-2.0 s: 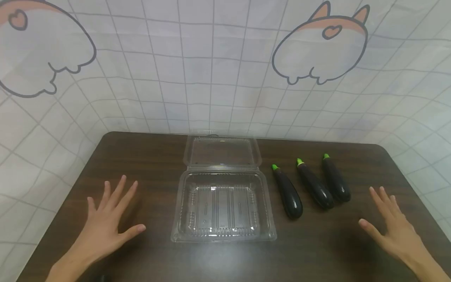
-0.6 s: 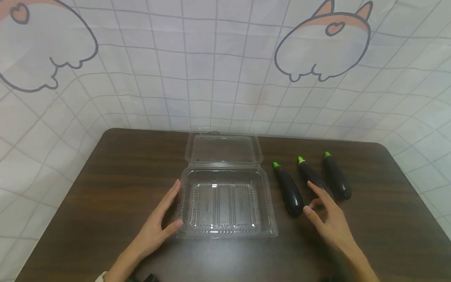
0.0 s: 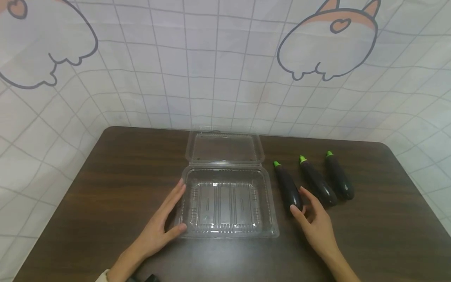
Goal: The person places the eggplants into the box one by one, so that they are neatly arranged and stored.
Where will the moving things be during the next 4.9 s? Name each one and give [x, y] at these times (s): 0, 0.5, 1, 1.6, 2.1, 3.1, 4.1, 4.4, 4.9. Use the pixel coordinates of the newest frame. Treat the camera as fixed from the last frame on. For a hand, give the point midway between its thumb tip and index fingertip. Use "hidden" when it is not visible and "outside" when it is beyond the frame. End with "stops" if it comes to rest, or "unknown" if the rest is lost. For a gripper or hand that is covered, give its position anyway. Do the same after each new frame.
dark purple eggplant with green stem: [288, 189] [289, 188] [289, 187] [293, 182] [297, 169] [263, 165] [235, 183] [233, 184] [228, 187]
right hand: [294, 195] [291, 197] [295, 196] [299, 194] [305, 186] [280, 176] [251, 184] [248, 185] [243, 187]

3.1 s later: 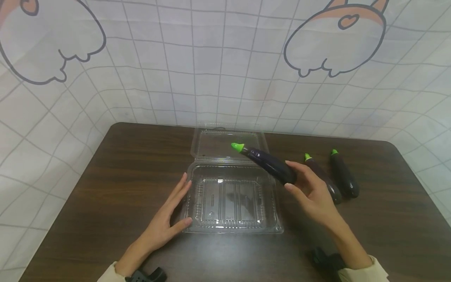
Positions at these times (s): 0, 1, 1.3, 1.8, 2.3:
dark purple eggplant with green stem: [267, 163] [239, 181] [237, 182] [232, 184] [229, 185]
right hand: [284, 175] [255, 182] [252, 183] [247, 185] [243, 184]

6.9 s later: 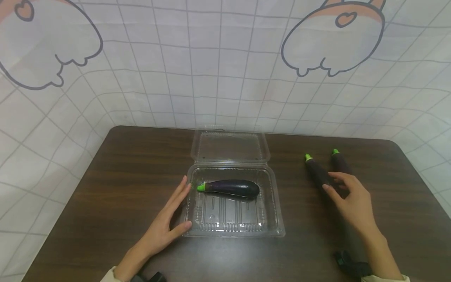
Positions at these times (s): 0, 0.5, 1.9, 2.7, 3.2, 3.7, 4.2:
dark purple eggplant with green stem: [323, 178] [319, 178] [314, 178] [304, 176] [288, 175] [267, 178] [247, 181]
right hand: [322, 179] [317, 180] [314, 180] [304, 179] [293, 179] [274, 180] [257, 184]

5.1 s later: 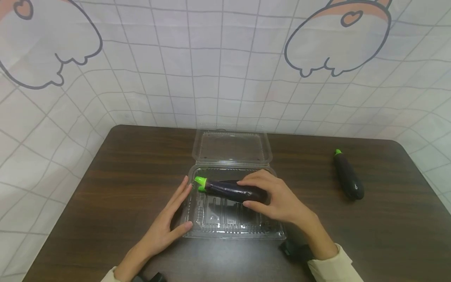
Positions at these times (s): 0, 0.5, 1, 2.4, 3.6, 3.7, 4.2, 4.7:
dark purple eggplant with green stem: [233, 190] [229, 197] [231, 201] stops
right hand: [241, 193] [237, 199] [238, 201] [237, 201] [250, 191] [257, 188] [294, 175] [321, 171]

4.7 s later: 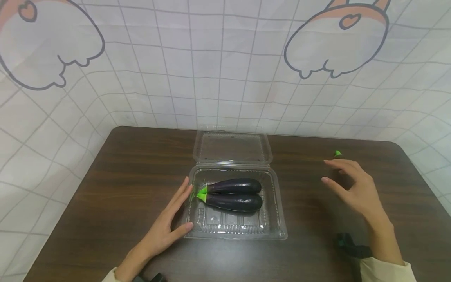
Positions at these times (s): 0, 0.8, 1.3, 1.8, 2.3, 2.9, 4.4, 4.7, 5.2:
dark purple eggplant with green stem: [341, 162] [341, 162] [341, 162] [341, 162] [341, 162] [348, 173] [341, 165] [332, 163] [314, 166]
right hand: [321, 171] [355, 171] [358, 172] [358, 173] [351, 175] [342, 174] [339, 165] [329, 164] [312, 163]

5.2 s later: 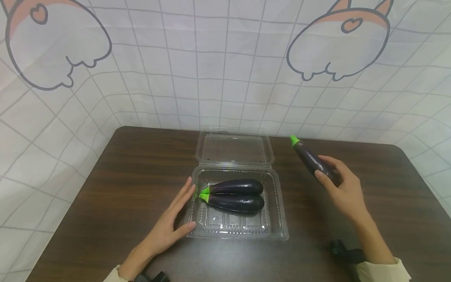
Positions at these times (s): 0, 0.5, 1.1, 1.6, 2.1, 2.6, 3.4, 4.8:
dark purple eggplant with green stem: [314, 162] [291, 168] [266, 178] [243, 195] [233, 214] [231, 218] stops
right hand: [314, 164] [293, 171] [270, 180] [249, 196] [236, 212] [234, 215] [236, 213] [273, 145]

